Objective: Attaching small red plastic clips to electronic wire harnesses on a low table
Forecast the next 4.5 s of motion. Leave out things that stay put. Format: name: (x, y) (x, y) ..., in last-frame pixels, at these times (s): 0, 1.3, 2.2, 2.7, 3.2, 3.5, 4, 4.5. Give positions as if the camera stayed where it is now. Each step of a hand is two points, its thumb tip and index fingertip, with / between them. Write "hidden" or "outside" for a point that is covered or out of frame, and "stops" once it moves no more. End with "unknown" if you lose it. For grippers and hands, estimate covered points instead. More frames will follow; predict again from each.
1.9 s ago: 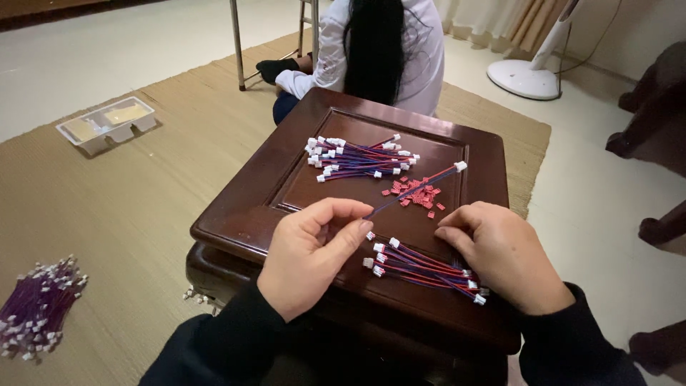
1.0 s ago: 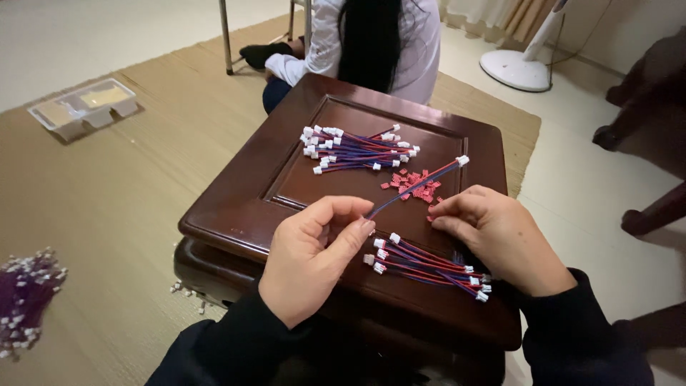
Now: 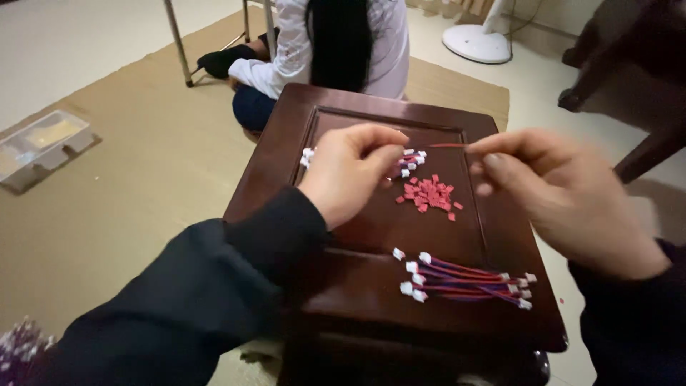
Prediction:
red and blue wire harness with white connectors: (437, 146) (467, 144) (425, 176) (428, 182) (436, 180) (444, 183) (451, 189) (453, 190)
left hand: (394, 156)/(403, 149) (406, 171)/(414, 170) (396, 173)/(399, 160) (395, 177)/(396, 164) (397, 176)/(396, 161) (398, 177)/(398, 163) (399, 184)/(398, 166) (406, 194)/(409, 175)
right hand: (494, 168)/(474, 158) (431, 179)/(425, 164) (419, 189)/(413, 175) (415, 193)/(407, 181) (416, 191)/(410, 178) (416, 194)/(416, 185) (422, 200)/(417, 194) (424, 204)/(422, 198)

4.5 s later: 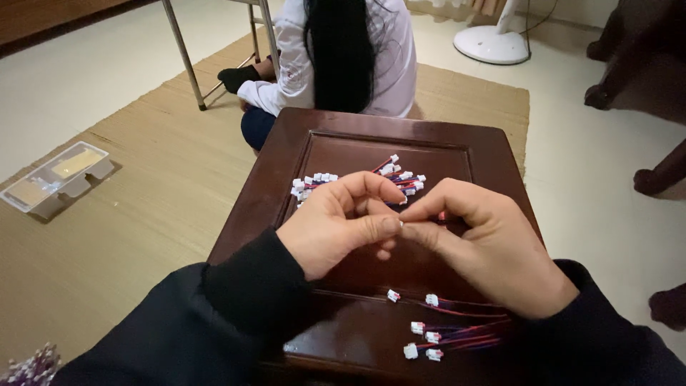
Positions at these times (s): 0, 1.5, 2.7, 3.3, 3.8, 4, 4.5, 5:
red and blue wire harness with white connectors: (437, 223) (435, 300) stops
red and blue wire harness with white connectors: hidden (348, 161) (428, 205) (427, 210) (447, 224) (451, 226) (435, 285) (435, 285)
small red plastic clip: hidden (447, 214) (406, 205) (404, 206) (404, 220) hidden hidden hidden
left hand: (392, 224)/(397, 203) (319, 151)/(321, 139) (390, 204)/(392, 185) (389, 206)/(393, 188) (391, 222)/(397, 198) (391, 226)/(402, 199) (329, 173)/(330, 163) (329, 169)/(328, 166)
right hand: (413, 235)/(410, 228) (453, 222)/(457, 228) (412, 220)/(406, 204) (404, 221)/(403, 211) (414, 229)/(404, 219) (411, 229)/(405, 220) (415, 224)/(404, 232) (468, 216)/(466, 218)

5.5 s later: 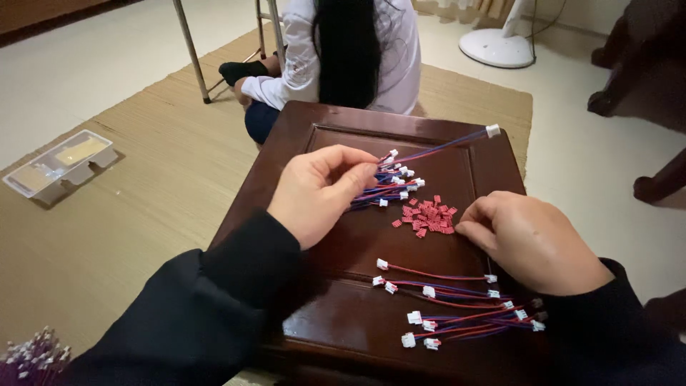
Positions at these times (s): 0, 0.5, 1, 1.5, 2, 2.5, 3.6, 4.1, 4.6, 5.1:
red and blue wire harness with white connectors: (435, 149) (429, 189) (428, 201) (425, 206) (440, 213) (433, 209) (437, 269) stops
red and blue wire harness with white connectors: hidden hidden hidden hidden hidden hidden hidden (366, 148) (398, 154) (410, 192)
small red plastic clip: (458, 229) (437, 217) (410, 200) (401, 204) (400, 212) hidden hidden hidden hidden hidden
small red plastic clip: hidden hidden hidden hidden hidden hidden hidden (449, 212) (437, 210) (420, 207)
left hand: (367, 176)/(374, 168) (371, 183)/(380, 173) (381, 198)/(386, 181) (386, 206)/(393, 186) (388, 213)/(399, 188) (387, 210)/(398, 178) (334, 176)/(324, 175) (344, 159)/(339, 154) (358, 166)/(363, 163) (378, 194)/(390, 184)
right hand: (466, 231)/(472, 236) (457, 238)/(439, 226) (414, 215)/(407, 205) (404, 219)/(401, 205) (411, 220)/(403, 215) (408, 217)/(400, 211) (451, 217)/(453, 214) (453, 215)/(458, 212) (464, 201)/(465, 201) (433, 220)/(422, 207)

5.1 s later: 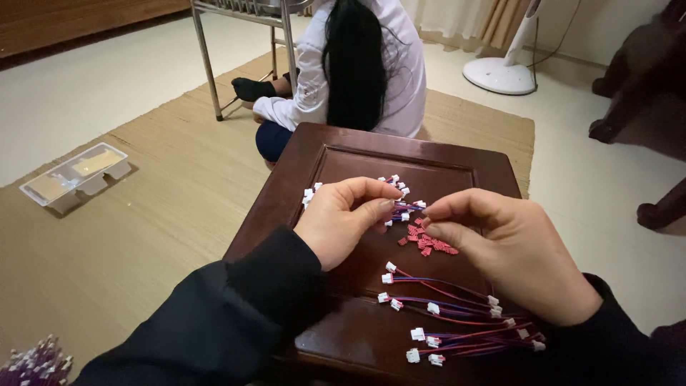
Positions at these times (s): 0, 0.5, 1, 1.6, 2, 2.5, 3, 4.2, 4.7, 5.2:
red and blue wire harness with white connectors: (416, 208) (435, 217) (433, 225) (450, 230) (454, 238) (474, 321) stops
red and blue wire harness with white connectors: hidden hidden hidden hidden hidden hidden (358, 175) (530, 369) outside outside
small red plastic clip: (426, 221) (413, 215) (409, 223) hidden hidden hidden hidden hidden hidden hidden
small red plastic clip: hidden hidden hidden hidden hidden hidden (443, 247) outside outside outside
left hand: (387, 209)/(398, 200) (398, 216)/(403, 195) (397, 222)/(403, 198) (402, 232)/(416, 203) (398, 233)/(410, 199) (316, 186)/(321, 175) (328, 181)/(332, 174) outside/(452, 370) outside/(440, 375) outside/(432, 361)
right hand: (438, 233)/(428, 222) (413, 228)/(416, 219) (409, 235)/(408, 226) (421, 235)/(412, 228) (423, 239)/(416, 235) (444, 239)/(443, 236) (447, 254)/(455, 256) outside/(493, 381) outside outside

